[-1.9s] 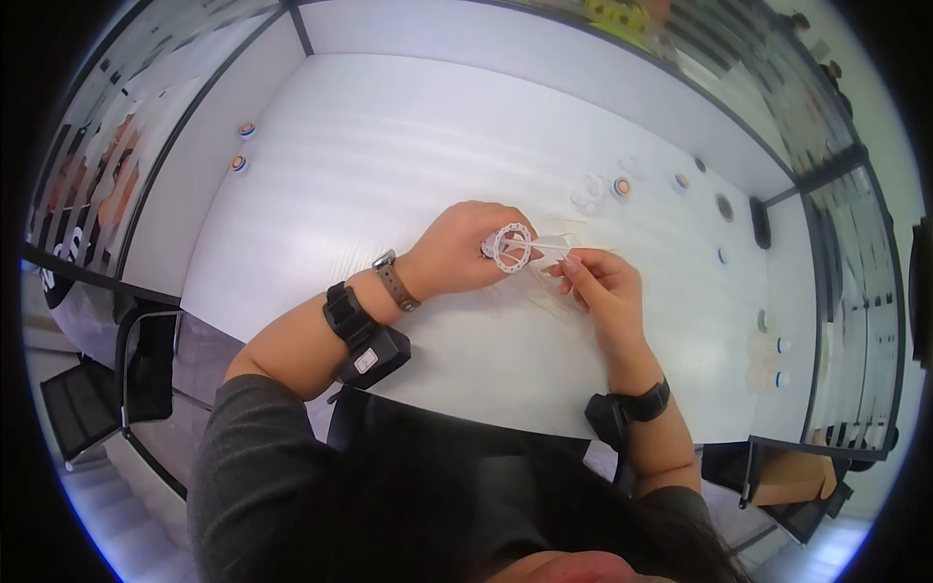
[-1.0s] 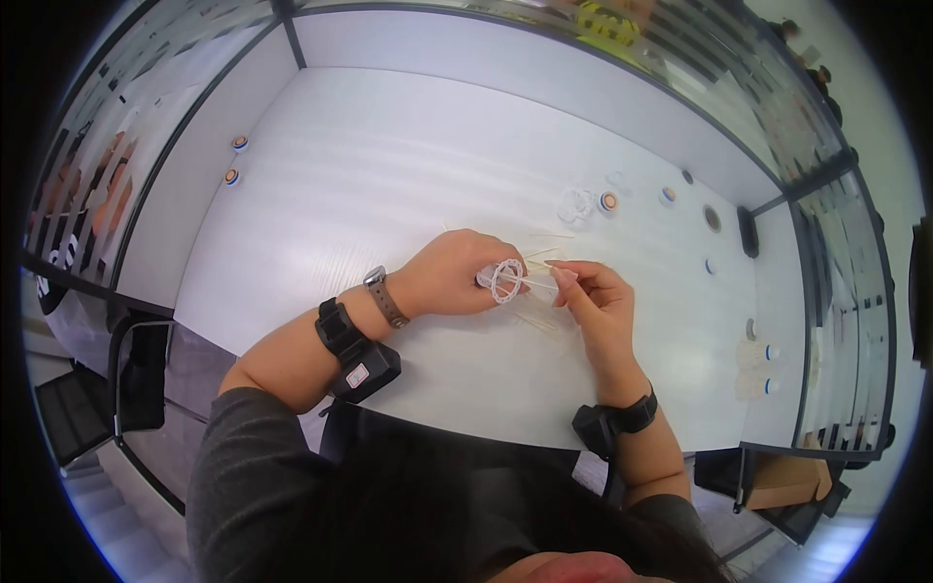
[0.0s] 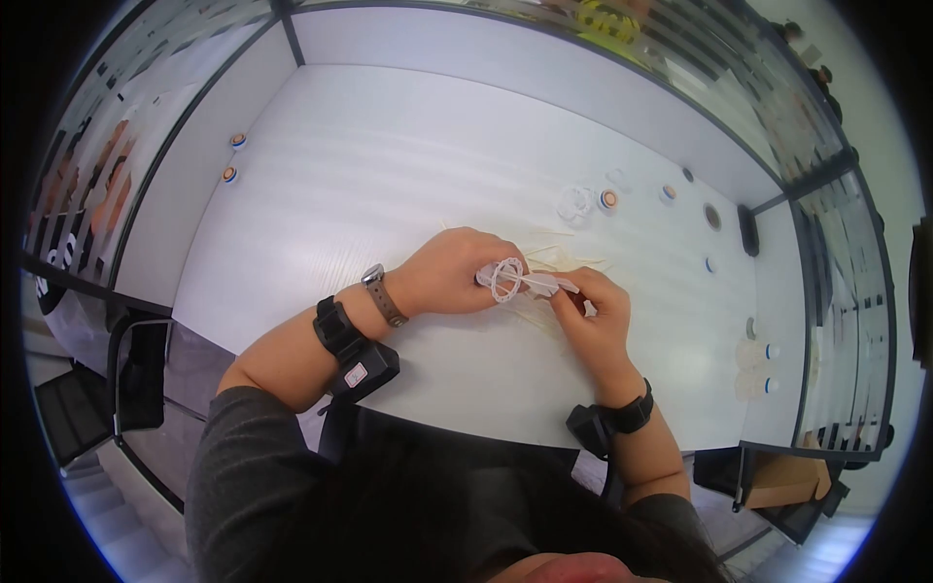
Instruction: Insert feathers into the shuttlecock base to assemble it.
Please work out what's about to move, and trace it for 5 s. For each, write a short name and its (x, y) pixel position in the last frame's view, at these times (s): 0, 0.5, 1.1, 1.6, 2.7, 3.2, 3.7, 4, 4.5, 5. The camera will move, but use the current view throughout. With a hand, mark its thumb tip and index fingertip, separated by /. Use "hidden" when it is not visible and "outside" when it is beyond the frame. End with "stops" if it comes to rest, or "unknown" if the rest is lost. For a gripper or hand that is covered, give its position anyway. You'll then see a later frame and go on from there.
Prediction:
white shuttlecock feather: (555, 284) (558, 290) (560, 297) (557, 300) (589, 267) (589, 276) (584, 303) (570, 303) (572, 301) (580, 291)
left hand: (510, 287)/(517, 275) (519, 298)/(526, 279) (518, 297)/(520, 284) (515, 294)/(516, 281) (532, 295)/(522, 274) (531, 301)/(528, 262) (530, 295)/(523, 255) (534, 310)/(532, 265) stops
right hand: (550, 291)/(543, 273) (556, 291)/(547, 273) (559, 295)/(551, 277) (546, 298)/(547, 288) (580, 263)/(559, 271) (570, 274)/(563, 271) (564, 291)/(565, 280) (555, 297)/(558, 281) (557, 297)/(560, 279) (565, 285)/(565, 279)

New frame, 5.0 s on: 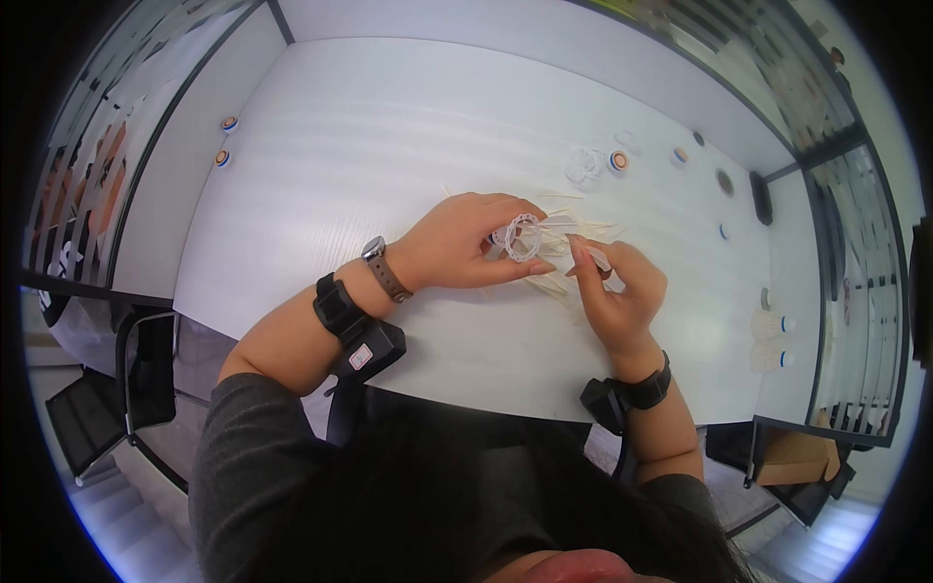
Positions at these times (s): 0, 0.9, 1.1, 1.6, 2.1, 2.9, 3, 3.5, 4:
white shuttlecock feather: (592, 255) (584, 253) (571, 254) (571, 247) (568, 247) (565, 251) (566, 251) (560, 243) (555, 228)
left hand: (537, 272)/(537, 226) (538, 275)/(539, 231) (540, 280)/(543, 233) (538, 283)/(549, 235) (538, 284)/(545, 233) (538, 288)/(552, 237) (538, 287)/(552, 239) (536, 283)/(550, 230) (538, 264)/(540, 215)
right hand: (575, 248)/(575, 242) (566, 250)/(568, 244) (555, 252)/(563, 257) (553, 251)/(554, 250) (550, 252)/(553, 255) (544, 257)/(563, 283) (545, 256)/(562, 281) (549, 255)/(558, 255) (642, 239)/(615, 230)

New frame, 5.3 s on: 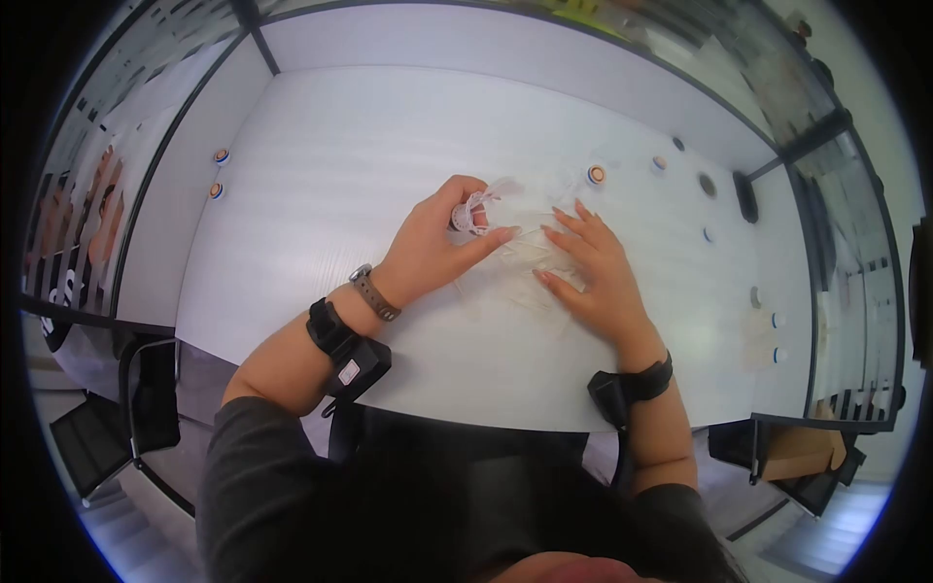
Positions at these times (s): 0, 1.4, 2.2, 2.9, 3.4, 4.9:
shuttlecock base with white plastic ring: (471, 216) (485, 269) (493, 239) (498, 256) (504, 264) (516, 276)
white shuttlecock feather: hidden (558, 271) (591, 255) (579, 272) (572, 271) (565, 281)
left hand: (505, 236)/(485, 203) (511, 283)/(496, 268) (512, 266)/(517, 221) (520, 285)/(524, 238) (519, 294)/(540, 245) (525, 305)/(544, 259)
right hand: (546, 271)/(551, 239) (572, 261)/(559, 250) (575, 257)/(569, 254) (563, 268)/(561, 254) (558, 272)/(556, 267) (547, 282)/(557, 292)

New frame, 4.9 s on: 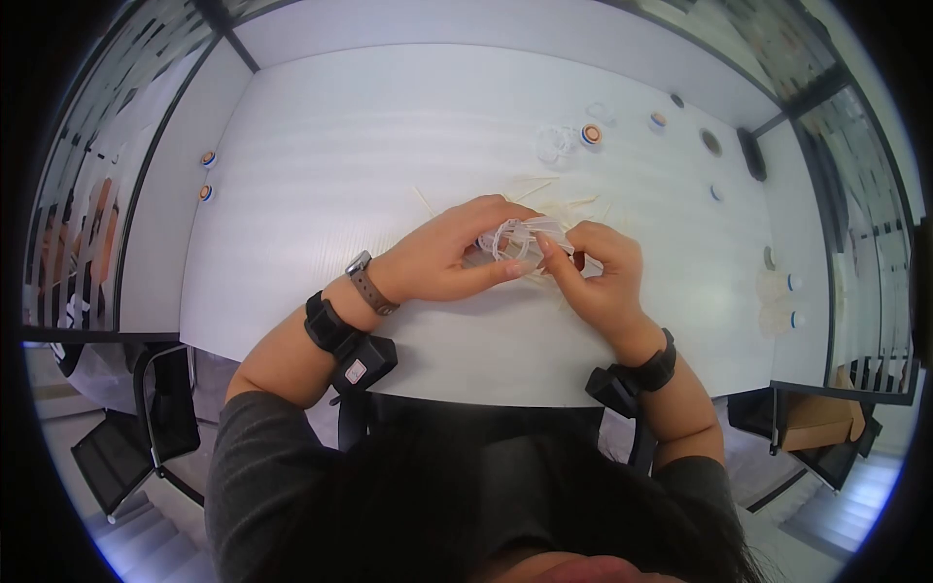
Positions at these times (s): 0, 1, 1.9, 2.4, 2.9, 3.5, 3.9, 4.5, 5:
shuttlecock base with white plastic ring: (507, 242) (497, 237) (498, 239) (496, 240) (471, 200) (455, 182) (462, 197) (472, 232) (471, 235)
white shuttlecock feather: (561, 243) (546, 236) (545, 238) (538, 235) (499, 174) hidden hidden hidden hidden
white shuttlecock feather: hidden hidden hidden hidden hidden hidden (539, 210) (535, 245) (545, 244)
left hand: (518, 272)/(537, 221) (516, 269)/(515, 237) (517, 271)/(517, 241) (518, 271)/(507, 245) (503, 225)/(480, 207) (490, 195)/(464, 186) (496, 210)/(478, 199) (495, 252)/(500, 235) (505, 252)/(498, 241)
right hand: (541, 246)/(554, 256) (536, 244)/(538, 249) (533, 246)/(539, 252) (527, 242)/(544, 260) (544, 245)/(547, 231) (538, 263)/(544, 239) (550, 239)/(545, 223) (541, 252)/(550, 239) (539, 257)/(540, 237)

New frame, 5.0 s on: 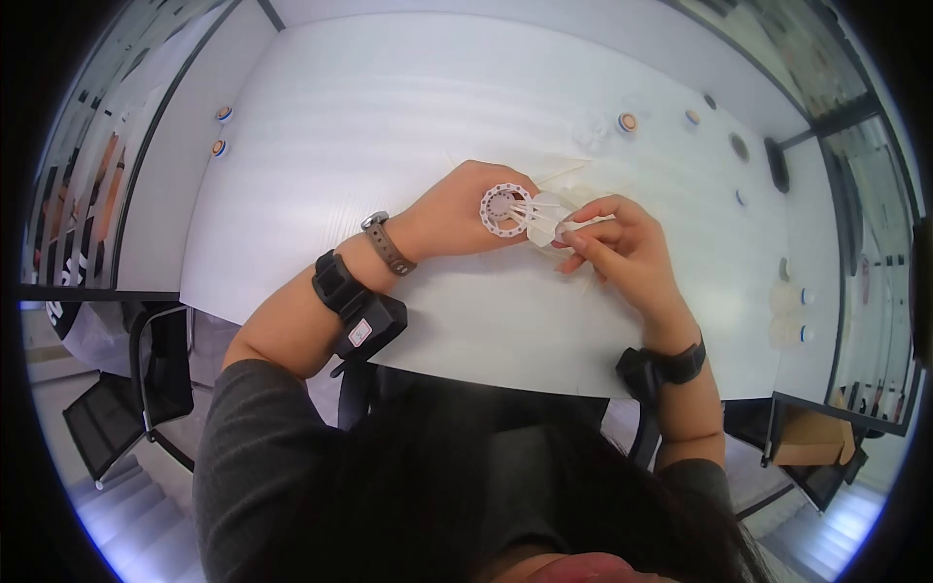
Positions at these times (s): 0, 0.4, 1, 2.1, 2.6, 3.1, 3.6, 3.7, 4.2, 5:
white shuttlecock feather: (580, 226) (581, 216) (575, 214) (579, 244) (578, 241) (575, 238) (579, 245) (577, 248) (580, 252) (575, 242)
right hand: (574, 239)/(575, 218) (580, 224)/(578, 208) (588, 217)/(583, 207) (565, 251)/(567, 244) (570, 251)/(575, 233) (574, 244)/(576, 231) (570, 246)/(569, 234) (567, 250)/(566, 238) (559, 254)/(559, 237) (566, 246)/(565, 234)

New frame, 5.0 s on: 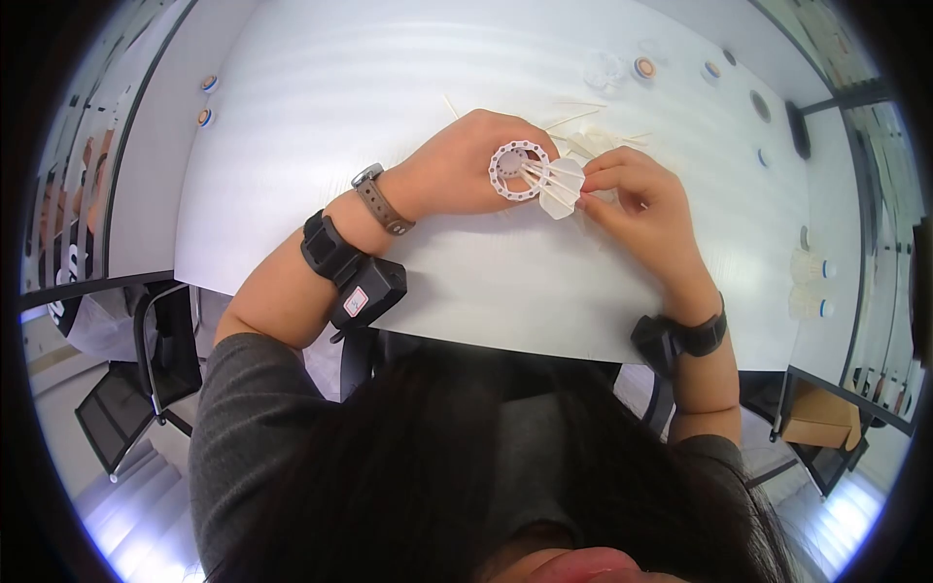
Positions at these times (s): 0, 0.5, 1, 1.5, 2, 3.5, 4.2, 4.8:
shuttlecock base with white plastic ring: (518, 169) (531, 106) (542, 123) (546, 127) (548, 142) (550, 159) stops
white shuttlecock feather: (590, 194) (620, 151) (627, 161) (610, 169) (615, 153) (612, 168) stops
left hand: (537, 191)/(549, 169) (554, 140)/(553, 98) (543, 144)/(554, 105) (547, 145)/(564, 95) (546, 155)/(571, 117) (550, 179)/(569, 152) stops
right hand: (581, 198)/(579, 185) (619, 160)/(613, 142) (631, 170)/(620, 146) (612, 184)/(600, 155) (618, 161)/(609, 146) (604, 174)/(599, 170) (599, 176)/(599, 173) (602, 173)/(595, 178)

